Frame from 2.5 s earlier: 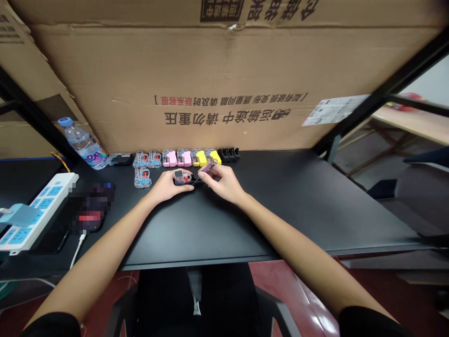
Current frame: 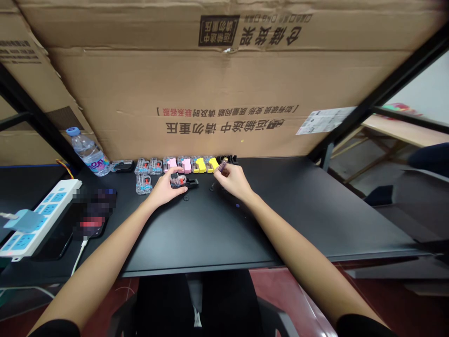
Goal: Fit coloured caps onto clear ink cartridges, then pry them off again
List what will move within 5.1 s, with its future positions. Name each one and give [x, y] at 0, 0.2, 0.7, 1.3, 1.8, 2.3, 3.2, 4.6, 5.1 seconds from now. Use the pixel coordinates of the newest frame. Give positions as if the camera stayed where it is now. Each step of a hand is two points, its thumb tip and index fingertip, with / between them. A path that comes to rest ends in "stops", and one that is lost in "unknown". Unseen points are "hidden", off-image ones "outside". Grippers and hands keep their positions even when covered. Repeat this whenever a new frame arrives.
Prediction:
purple pen-shaped pry tool: [222, 166] [221, 168] [202, 183] [221, 170] [224, 166] [222, 167] [205, 185] stops
clear ink cartridge: [178, 181] [178, 181] [178, 180] [179, 181] [177, 179] [177, 178] [188, 182] [188, 186] [188, 186]
black cartridge cap: [192, 183] [192, 184] [190, 183] [193, 184] [192, 181] [190, 181] [196, 189] [197, 193] [197, 193]
small black ring: [186, 198] [186, 198] [188, 196] [215, 190] [219, 188] stops
left hand: [186, 188]/[184, 172] [185, 188]/[184, 172] [186, 188]/[185, 171] [185, 188]/[184, 172] [185, 186]/[182, 171] [183, 186]/[180, 172] [193, 192]/[189, 180] [191, 192]/[192, 186] [191, 191]/[191, 184]
right hand: [215, 172]/[219, 178] [215, 173]/[221, 179] [190, 190]/[191, 191] [213, 173]/[220, 180] [216, 170]/[223, 176] [218, 170]/[225, 178] [199, 188]/[197, 189] stops

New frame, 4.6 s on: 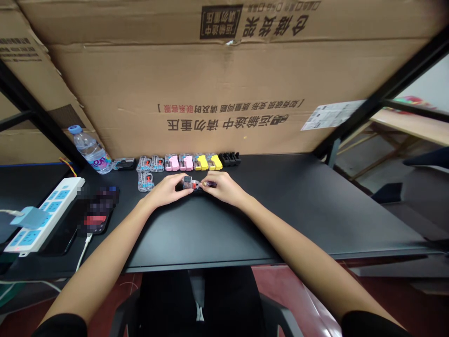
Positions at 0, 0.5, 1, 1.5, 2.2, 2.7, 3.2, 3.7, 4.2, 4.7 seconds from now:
purple pen-shaped pry tool: [208, 184] [208, 184] [214, 178] [263, 152] [249, 160] [241, 160] [221, 170] [219, 173] [219, 173] [218, 178]
clear ink cartridge: [190, 183] [190, 183] [182, 174] [185, 183] [185, 188] [176, 186] hidden hidden hidden hidden
black cartridge cap: [199, 190] [199, 190] [202, 185] [250, 155] [244, 159] [235, 157] [241, 159] stops
clear ink cartridge: [170, 163] [170, 163] [170, 163] [170, 163] [170, 163] [170, 163] [170, 163] [169, 161] [171, 167] [182, 179]
pink cartridge cap: [174, 162] [174, 162] [174, 162] [174, 162] [174, 162] [174, 162] [174, 162] [174, 161] [176, 170] [187, 179]
left hand: [193, 189]/[193, 183] [193, 189]/[192, 182] [186, 178]/[183, 164] [188, 186]/[187, 171] [193, 193]/[193, 191] [180, 189]/[178, 187] [168, 185]/[170, 184] [173, 181]/[180, 169] [173, 181]/[181, 171] [184, 186]/[188, 175]
right hand: [201, 185]/[200, 188] [202, 184]/[201, 188] [205, 178]/[207, 182] [257, 152]/[256, 157] [245, 162]/[245, 162] [237, 160]/[232, 159] [218, 173]/[212, 165] [214, 175]/[210, 169] [216, 175]/[210, 169] [210, 176]/[202, 169]

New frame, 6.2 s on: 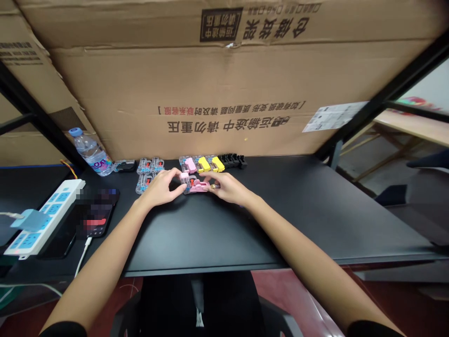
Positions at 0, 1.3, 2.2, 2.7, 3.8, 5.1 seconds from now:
purple pen-shaped pry tool: [214, 185] [214, 182] [213, 175] [212, 176] [218, 174] [212, 177]
clear ink cartridge: [189, 183] [188, 193] [188, 192] [188, 193] [188, 189] [187, 186]
pink cartridge cap: [200, 187] [202, 200] [203, 200] [202, 200] [202, 196] [202, 191]
left hand: [185, 186]/[182, 180] [199, 208]/[198, 197] [200, 206]/[199, 196] [199, 205]/[199, 194] [199, 201]/[199, 189] [200, 197]/[199, 187]
right hand: [207, 188]/[198, 177] [201, 179]/[207, 189] [204, 175]/[208, 179] [203, 177]/[208, 181] [205, 176]/[207, 182] [200, 183]/[202, 187]

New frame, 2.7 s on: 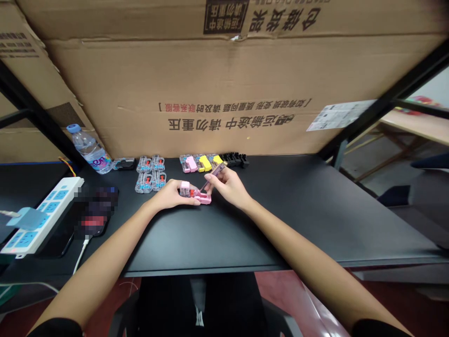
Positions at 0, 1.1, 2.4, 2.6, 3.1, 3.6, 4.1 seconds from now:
pink cartridge cap: [203, 198] [203, 194] [203, 189] stops
right hand: [205, 175]/[210, 179] [207, 174]/[208, 180] [202, 181]/[203, 185] stops

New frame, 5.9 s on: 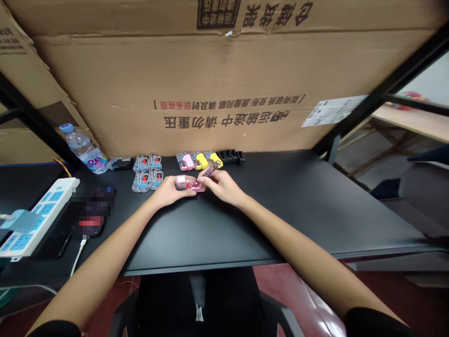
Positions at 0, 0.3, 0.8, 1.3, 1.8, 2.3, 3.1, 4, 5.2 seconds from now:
purple pen-shaped pry tool: [208, 172] [207, 173] [209, 172] [208, 173] [208, 173] [213, 171] [219, 165] [211, 173] [221, 164]
left hand: [197, 193]/[197, 182] [197, 194]/[196, 182] [197, 193]/[197, 182] [198, 193]/[198, 183] [198, 192]/[197, 181] [197, 193]/[195, 179] [198, 197]/[197, 182] [193, 188]/[193, 168] [193, 186]/[190, 167]
right hand: [198, 177]/[199, 183] [196, 180]/[197, 182] [200, 176]/[201, 182] [197, 178]/[198, 183] [196, 178]/[198, 182] [200, 174]/[201, 181] [208, 166]/[209, 174] [200, 180]/[203, 185] [211, 166]/[220, 174]

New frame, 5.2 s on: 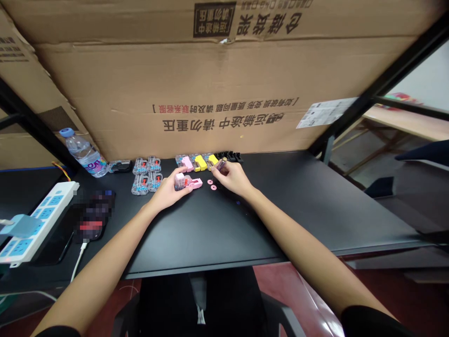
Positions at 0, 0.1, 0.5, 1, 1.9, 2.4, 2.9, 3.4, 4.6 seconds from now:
purple pen-shaped pry tool: [220, 166] [220, 165] [223, 165] [225, 163] [207, 183] [208, 183] [207, 184] [211, 183] [219, 172]
clear ink cartridge: [182, 183] [182, 182] [183, 183] [183, 184] [187, 181] [190, 179] [189, 180] [188, 184] [181, 172]
pink cartridge cap: [196, 183] [196, 183] [196, 184] [196, 184] [198, 186] [197, 187] [196, 188] [201, 191] [208, 178]
left hand: [193, 188]/[189, 169] [193, 188]/[189, 169] [193, 188]/[190, 169] [192, 189]/[190, 170] [195, 191]/[193, 171] [194, 187]/[191, 177] [192, 188]/[190, 177] [193, 191]/[192, 182] [184, 178]/[182, 168]
right hand: [210, 168]/[219, 175] [211, 169]/[220, 175] [213, 169]/[222, 175] [218, 168]/[225, 173] [198, 186]/[199, 187] [201, 185]/[197, 187] [200, 188]/[197, 187] [202, 184]/[202, 187] [216, 172]/[211, 174]

